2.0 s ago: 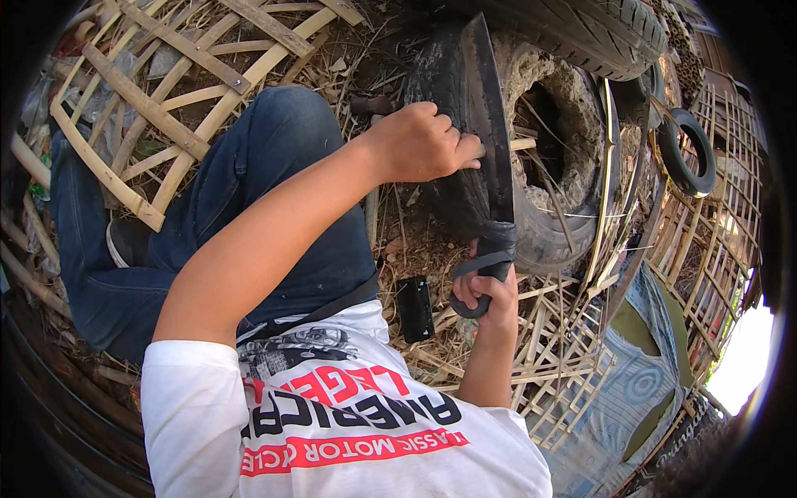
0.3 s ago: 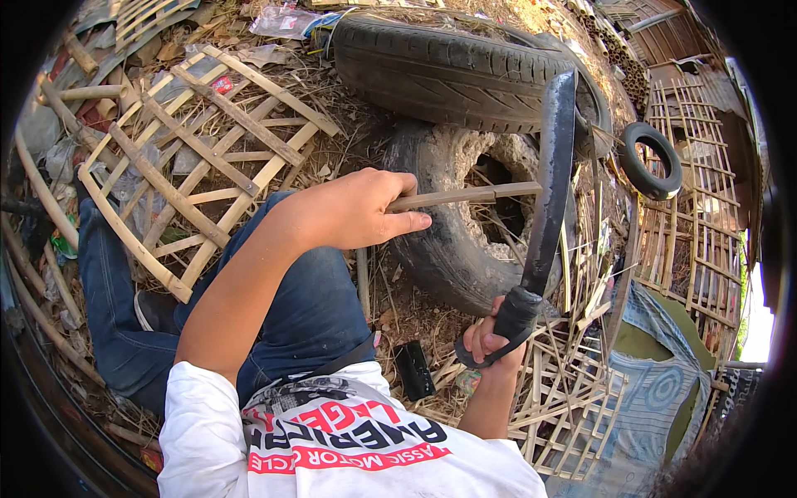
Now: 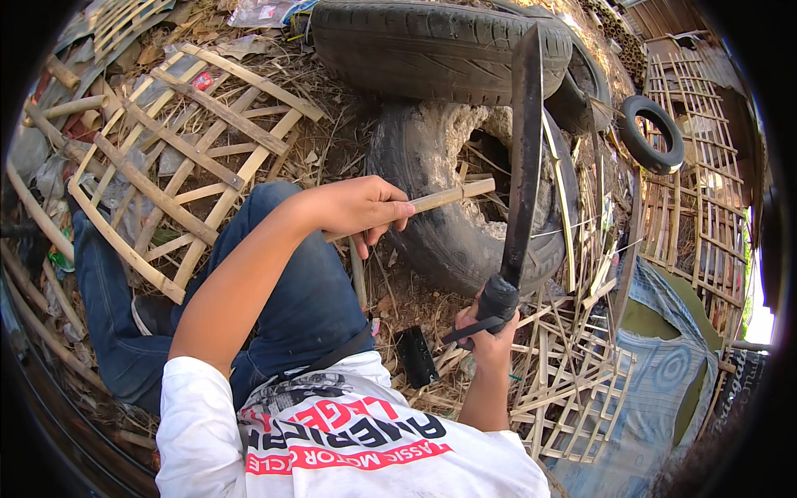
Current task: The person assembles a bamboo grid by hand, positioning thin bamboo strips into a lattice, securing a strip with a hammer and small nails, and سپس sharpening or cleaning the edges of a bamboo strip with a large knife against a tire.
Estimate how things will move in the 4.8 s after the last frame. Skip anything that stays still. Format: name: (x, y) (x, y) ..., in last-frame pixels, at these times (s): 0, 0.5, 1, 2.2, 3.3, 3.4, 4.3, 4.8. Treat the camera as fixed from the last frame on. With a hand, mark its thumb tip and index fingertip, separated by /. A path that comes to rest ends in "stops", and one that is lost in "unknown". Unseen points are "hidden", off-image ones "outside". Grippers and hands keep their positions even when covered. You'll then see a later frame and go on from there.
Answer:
large knife with black wrapped handle: (521, 205) (447, 213) (442, 214) (445, 209) (476, 199) (441, 214) (452, 212) (458, 212)
short bamboo strip: (413, 207) (399, 208) (401, 211) (398, 211) (418, 213) (397, 220) (402, 210) (410, 212)
left hand: (414, 206)/(396, 226) (399, 208)/(374, 225) (397, 213)/(367, 230) (393, 220)/(370, 228) (390, 244)/(373, 238) (383, 247)/(368, 242) (395, 227)/(381, 219) (373, 229)/(376, 225)
right hand: (465, 317)/(480, 297) (434, 300)/(440, 286) (419, 294)/(430, 288) (430, 280)/(443, 278) (448, 301)/(456, 294) (441, 296)/(447, 292) (444, 295)/(450, 290) (446, 302)/(453, 299)

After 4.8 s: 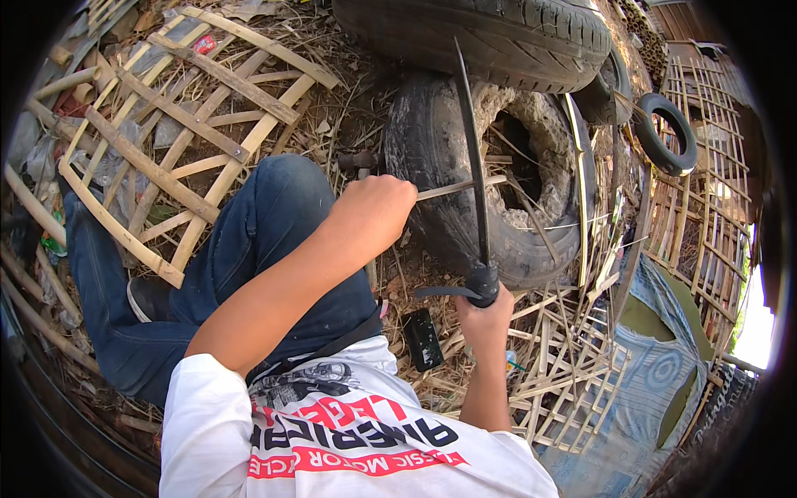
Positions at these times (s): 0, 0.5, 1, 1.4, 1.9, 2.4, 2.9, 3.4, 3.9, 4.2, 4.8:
large knife with black wrapped handle: (479, 197) (493, 178) (450, 196) (455, 192) (461, 206) (466, 201) (440, 197) (377, 195) (409, 202) (433, 192) (418, 191)
short bamboo strip: (430, 194) (433, 188) (406, 203) (408, 194) (418, 211) (414, 203) (349, 188) (243, 224) (255, 247) (312, 277) (303, 282)
left hand: (387, 211)/(391, 206) (382, 211)/(384, 205) (373, 223)/(375, 220) (379, 220)/(381, 215) (387, 224)/(388, 221) (393, 195)/(395, 193) (366, 241)/(325, 222) (281, 281)/(225, 217) (281, 282)/(245, 247) (328, 313)/(310, 275) (230, 169)/(208, 154)
right hand: (461, 292)/(468, 289) (459, 295)/(466, 286) (445, 287)/(449, 280) (453, 291)/(458, 284) (451, 293)/(457, 290) (457, 276)/(462, 272) (437, 300)/(441, 293) (386, 271)/(395, 265) (391, 289)/(393, 287) (414, 303)/(413, 299) (436, 309)/(451, 274)

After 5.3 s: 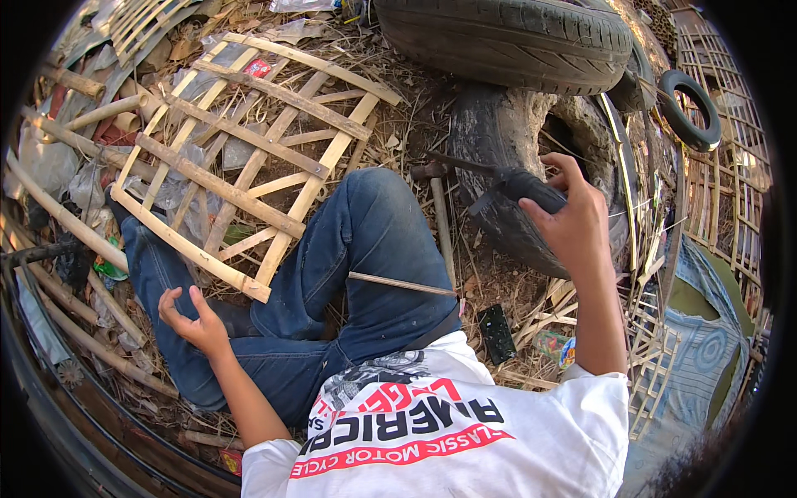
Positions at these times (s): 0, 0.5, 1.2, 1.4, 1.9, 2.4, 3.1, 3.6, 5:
large knife with black wrapped handle: (492, 173) (474, 109) (468, 79) (421, 82) (460, 67) (440, 89) (510, 94) (556, 120) (474, 90)
left hand: (189, 288)/(178, 290) (188, 294)/(178, 297) (192, 290)/(186, 294) (197, 287)/(191, 290) (200, 288)/(193, 290) (202, 286)/(194, 287) (202, 287)/(194, 288) (203, 290)/(193, 290) (210, 282)/(199, 282)
right hand: (540, 204)/(557, 164) (522, 74)/(537, 61) (521, 43)/(544, 49) (426, 54)/(443, 51) (491, 45)/(521, 47) (446, 66)/(463, 63) (613, 81)/(616, 94) (692, 160)/(691, 177) (571, 88)/(582, 98)

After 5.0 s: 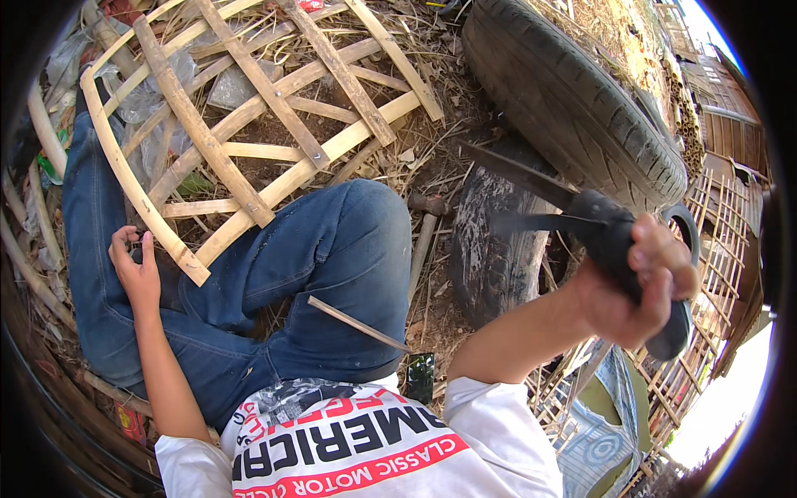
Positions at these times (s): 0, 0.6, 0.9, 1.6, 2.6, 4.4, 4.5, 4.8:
large knife with black wrapped handle: (567, 199) (530, 185) (548, 197) (506, 161) (541, 199) (490, 213) (486, 206) (580, 280)
right hand: (660, 282)/(658, 288) (581, 191)/(603, 207) (628, 240)/(636, 244) (550, 149)/(571, 157) (612, 215)/(629, 221) (531, 211)/(556, 222) (517, 199)/(540, 208) (642, 370)/(633, 373)

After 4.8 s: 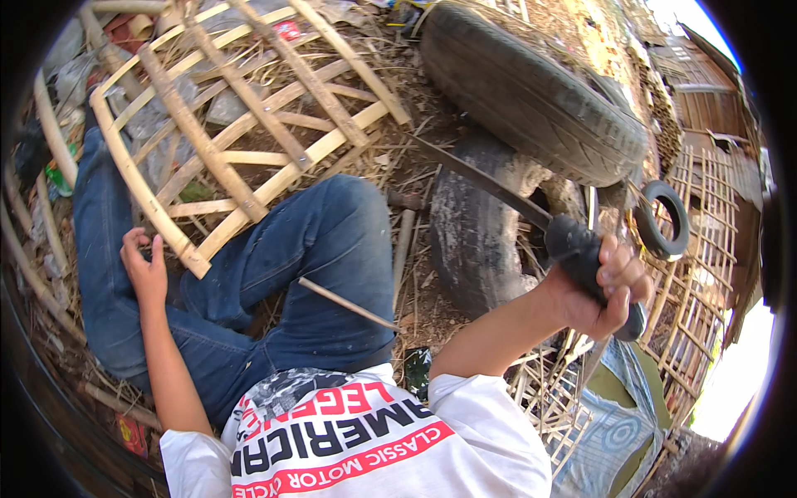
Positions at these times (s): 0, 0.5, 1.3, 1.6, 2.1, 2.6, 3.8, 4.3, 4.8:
large knife with black wrapped handle: (536, 215) (564, 273) (513, 267) (499, 280) (559, 293) (542, 209) (500, 205) (466, 200) (475, 197)
right hand: (621, 286)/(617, 298) (652, 380)/(646, 380) (462, 323)/(492, 305) (443, 346)/(483, 324) (535, 354)/(564, 338) (606, 234)/(608, 215) (562, 224)/(566, 220) (505, 187)/(516, 189) (524, 182)/(536, 182)

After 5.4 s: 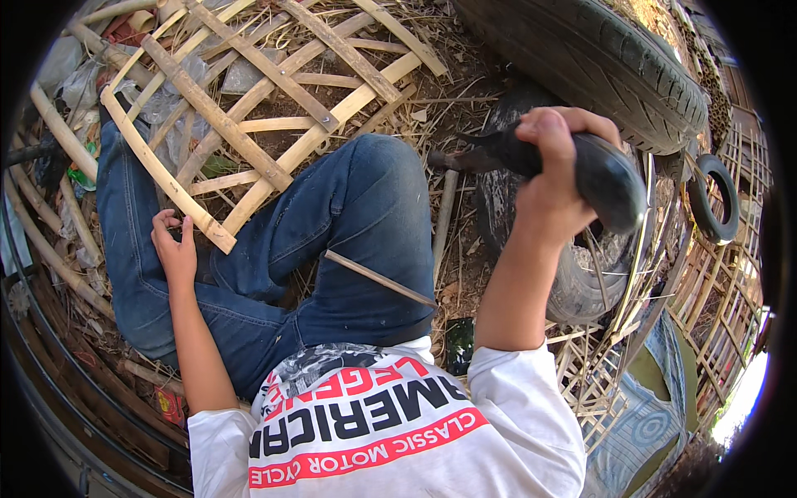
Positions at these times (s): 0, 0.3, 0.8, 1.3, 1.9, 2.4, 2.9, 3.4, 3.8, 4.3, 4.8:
large knife with black wrapped handle: (504, 152) (492, 143) (531, 162) (642, 196) (573, 202) (564, 213) (570, 209) (569, 217) stops
short bamboo strip: (381, 279) (381, 279) (381, 279) (381, 279) (381, 279) (381, 279) (383, 278) (331, 256) (291, 217) (271, 220) (292, 161)
left hand: (188, 216)/(174, 209) (187, 216)/(173, 209) (188, 216)/(172, 209) (185, 212)/(172, 206) (182, 213)/(170, 207) (202, 211)/(183, 203) (376, 287)/(375, 269) (303, 258)/(293, 255) (269, 217)/(263, 215) (245, 220)/(237, 218) (192, 199)/(196, 202)
right hand: (561, 117)/(573, 129) (517, 114)/(537, 122) (614, 162)/(621, 170) (729, 326)/(721, 309) (620, 299)/(615, 280) (561, 304)/(583, 298) (577, 298)/(612, 294) (419, 278)/(410, 267) (330, 290)/(329, 287) (334, 215)/(317, 209) (296, 218)/(295, 213)

